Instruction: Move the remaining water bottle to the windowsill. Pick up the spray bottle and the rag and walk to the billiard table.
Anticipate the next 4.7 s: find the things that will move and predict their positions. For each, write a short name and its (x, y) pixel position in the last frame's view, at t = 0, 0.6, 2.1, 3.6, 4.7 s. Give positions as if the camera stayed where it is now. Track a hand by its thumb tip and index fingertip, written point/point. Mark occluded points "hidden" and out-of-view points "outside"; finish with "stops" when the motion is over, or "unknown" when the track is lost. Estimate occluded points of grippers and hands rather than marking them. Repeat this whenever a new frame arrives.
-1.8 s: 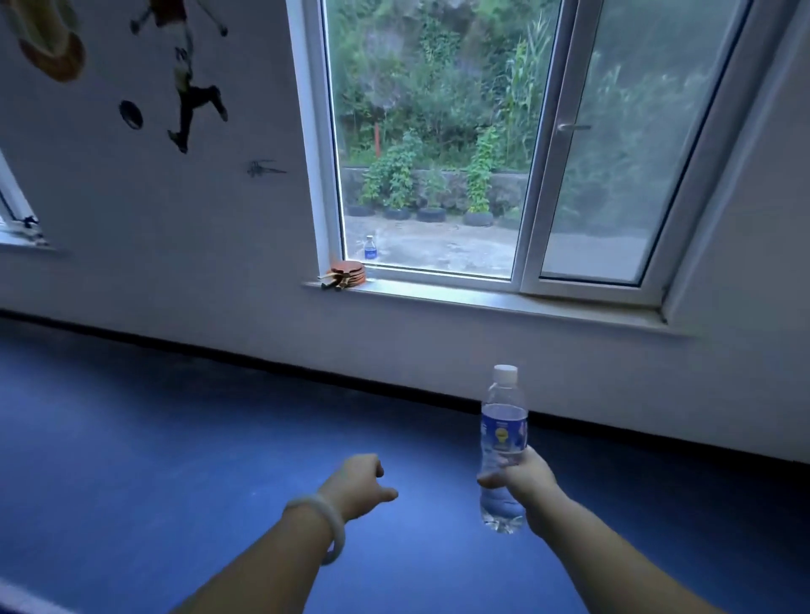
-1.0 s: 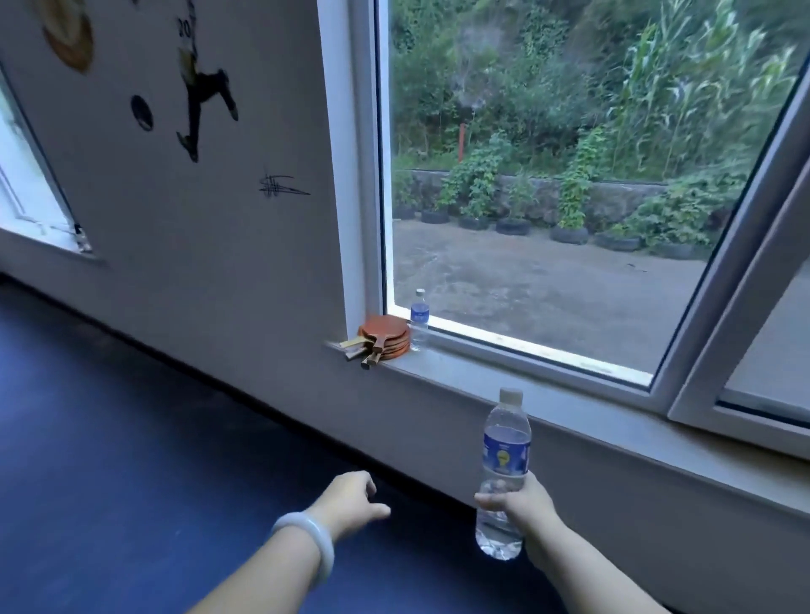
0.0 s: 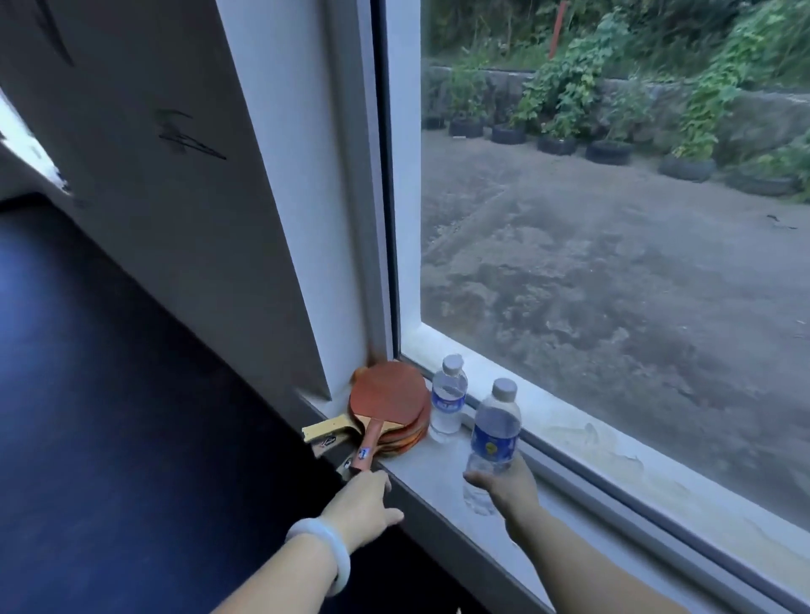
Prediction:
clear water bottle with blue label: (492, 444) (484, 436) (462, 408) hidden hidden
left hand: (402, 510)/(389, 489) (406, 489)/(394, 474) (243, 458)/(236, 442) outside outside
right hand: (468, 481)/(482, 461) (460, 467)/(488, 443) (338, 404)/(332, 401) outside outside

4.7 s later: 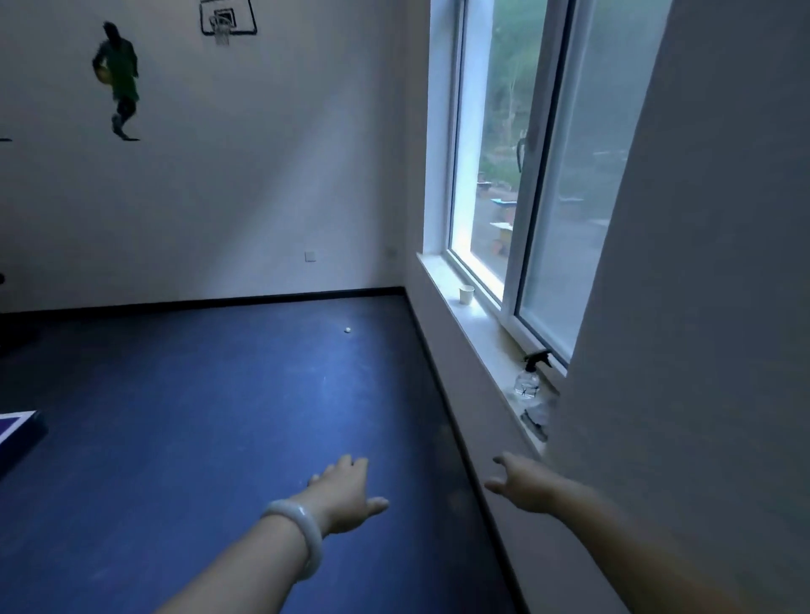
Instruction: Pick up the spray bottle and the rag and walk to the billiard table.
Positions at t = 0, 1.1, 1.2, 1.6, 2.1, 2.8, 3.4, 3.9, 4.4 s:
clear spray bottle with black trigger: (529, 377) (529, 377) (529, 377) (529, 377) (529, 380) (454, 358) (332, 384) outside outside
gray cloth rag: (538, 420) (538, 420) (538, 420) (550, 419) (538, 426) (491, 392) (373, 370) (118, 506) outside
left hand: (387, 498)/(363, 460) (466, 374)/(464, 368) (471, 374)/(470, 369) (511, 374)/(512, 363) (540, 375)/(535, 375) (467, 349)/(470, 343) (344, 373)/(342, 359) (40, 575)/(14, 563) outside
right hand: (482, 478)/(497, 456) (529, 388)/(547, 393) (534, 392)/(555, 396) (532, 405)/(554, 405) (530, 416)/(542, 414) (493, 383)/(490, 380) (375, 366)/(377, 367) (115, 488)/(121, 484) outside

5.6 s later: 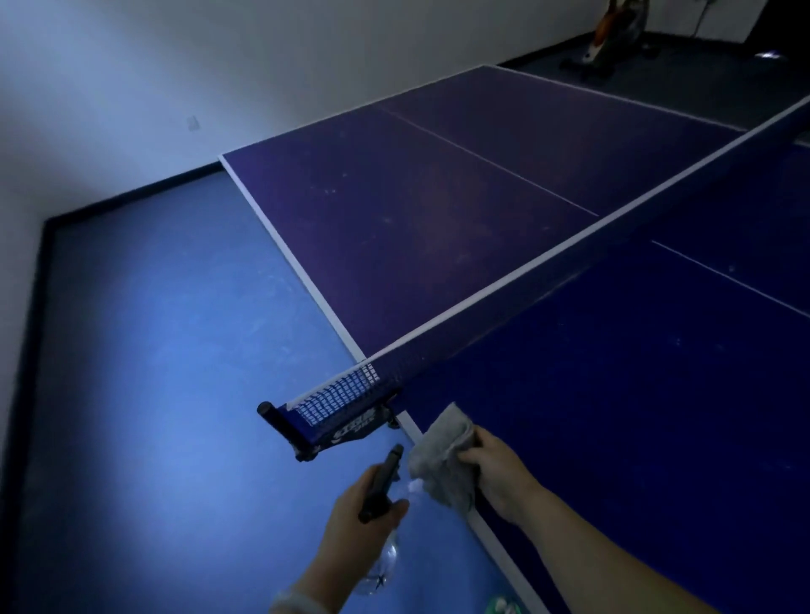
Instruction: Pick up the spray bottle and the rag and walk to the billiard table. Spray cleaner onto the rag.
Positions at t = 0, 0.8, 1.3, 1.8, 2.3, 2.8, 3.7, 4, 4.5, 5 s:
clear spray bottle with black trigger: (378, 525) (367, 462) (340, 461) (340, 476) (339, 504) (349, 494) (353, 473) (339, 473) stops
gray cloth rag: (444, 460) (428, 427) (413, 428) (413, 434) (414, 438) (418, 443) (465, 415) (451, 405) (443, 412) (436, 393)
left hand: (408, 500)/(402, 460) (390, 448)/(387, 428) (368, 448)/(366, 430) (373, 459)/(378, 447) (374, 492)/(380, 472) (380, 482)/(394, 466) (382, 455)/(380, 438) (366, 458)/(360, 439) (361, 468)/(358, 454) (362, 462)/(360, 442)
right hand: (455, 457)/(442, 436) (437, 426)/(426, 411) (413, 426)/(411, 406) (416, 430)/(413, 407) (416, 435)/(415, 413) (422, 442)/(420, 419) (469, 414)/(461, 393) (434, 414)/(422, 414) (424, 433)/(422, 402) (413, 407)/(416, 372)

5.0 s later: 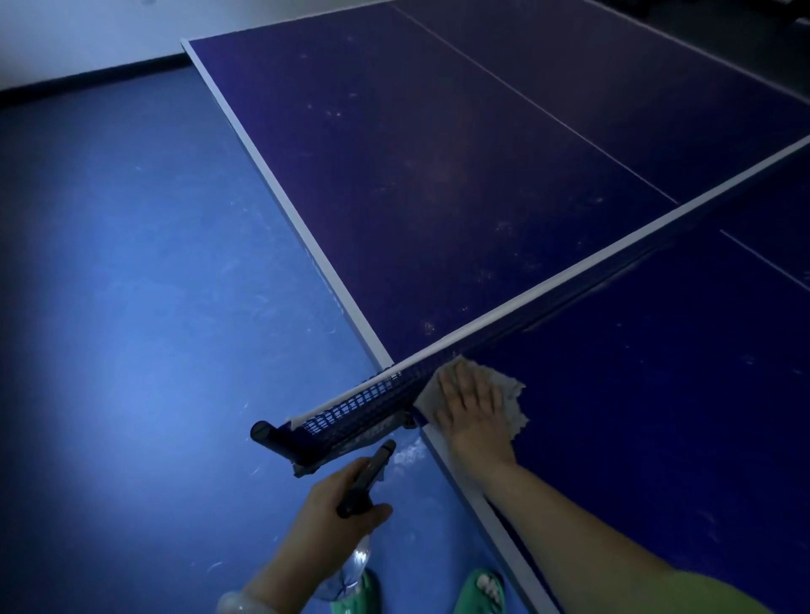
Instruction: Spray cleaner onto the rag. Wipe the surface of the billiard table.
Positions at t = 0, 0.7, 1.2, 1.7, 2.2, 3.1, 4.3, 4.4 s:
clear spray bottle with black trigger: (353, 525) (367, 506) (464, 397) (470, 384) (451, 390) stops
gray cloth rag: (471, 403) (568, 460) (565, 525) (571, 507) (644, 593) (754, 551) (718, 474) (637, 433)
left hand: (389, 504)/(387, 476) (407, 497)/(407, 461) (500, 400)/(500, 361) (489, 419)/(479, 350) (514, 495)/(516, 466) (556, 476)/(531, 432) (561, 468)/(532, 432) (560, 470)/(533, 434)
right hand: (441, 417)/(447, 373) (539, 467)/(549, 429) (535, 520)/(540, 479) (533, 500)/(554, 457) (605, 570)/(623, 531) (709, 544)/(733, 501) (686, 451)/(710, 426) (606, 433)/(611, 396)

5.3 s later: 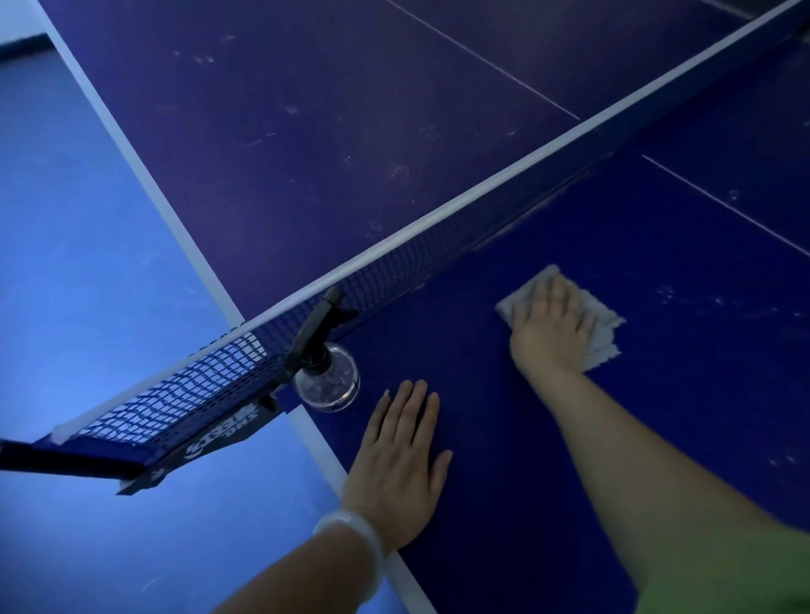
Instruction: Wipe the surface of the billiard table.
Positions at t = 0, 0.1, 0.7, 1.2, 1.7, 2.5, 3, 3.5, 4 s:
gray cloth rag: (561, 322) (495, 328) (586, 356) (597, 351) (538, 261) (643, 224) (636, 179) (626, 206) (655, 231)
left hand: (445, 448)/(427, 400) (445, 448)/(427, 400) (445, 448)/(427, 404) (496, 315)/(472, 298) (492, 312)/(466, 297) (494, 308)/(467, 290) (494, 316)/(470, 291) (497, 308)/(469, 290) (495, 309)/(467, 292)
right hand: (529, 305)/(552, 279) (463, 328)/(475, 286) (554, 341)/(576, 311) (562, 344)/(579, 318) (505, 269)/(496, 240) (616, 212)/(626, 191) (606, 167)/(630, 147) (596, 206)/(605, 178) (628, 211)/(651, 195)

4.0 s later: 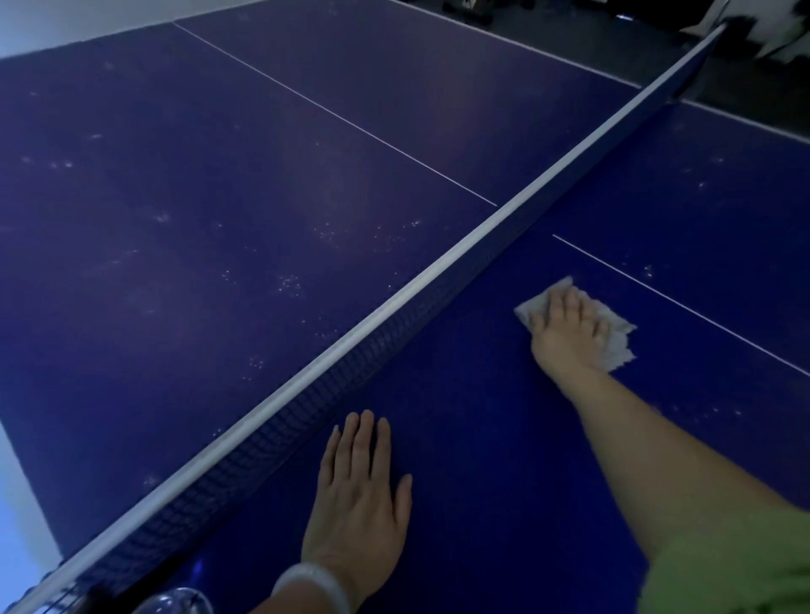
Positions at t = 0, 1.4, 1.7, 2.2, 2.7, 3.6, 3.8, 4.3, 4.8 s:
gray cloth rag: (576, 328) (692, 458) (571, 479) (508, 571) outside outside outside outside outside
left hand: (402, 468)/(372, 435) (410, 472)/(381, 411) (408, 471)/(380, 418) (402, 473)/(377, 423) (401, 479)/(375, 425) outside/(530, 544) outside/(532, 543) outside/(540, 538) outside/(543, 541)
right hand: (544, 309)/(566, 286) (658, 429)/(676, 401) (527, 482)/(541, 431) (454, 575)/(478, 511) outside/(535, 609) outside/(682, 602) outside outside outside

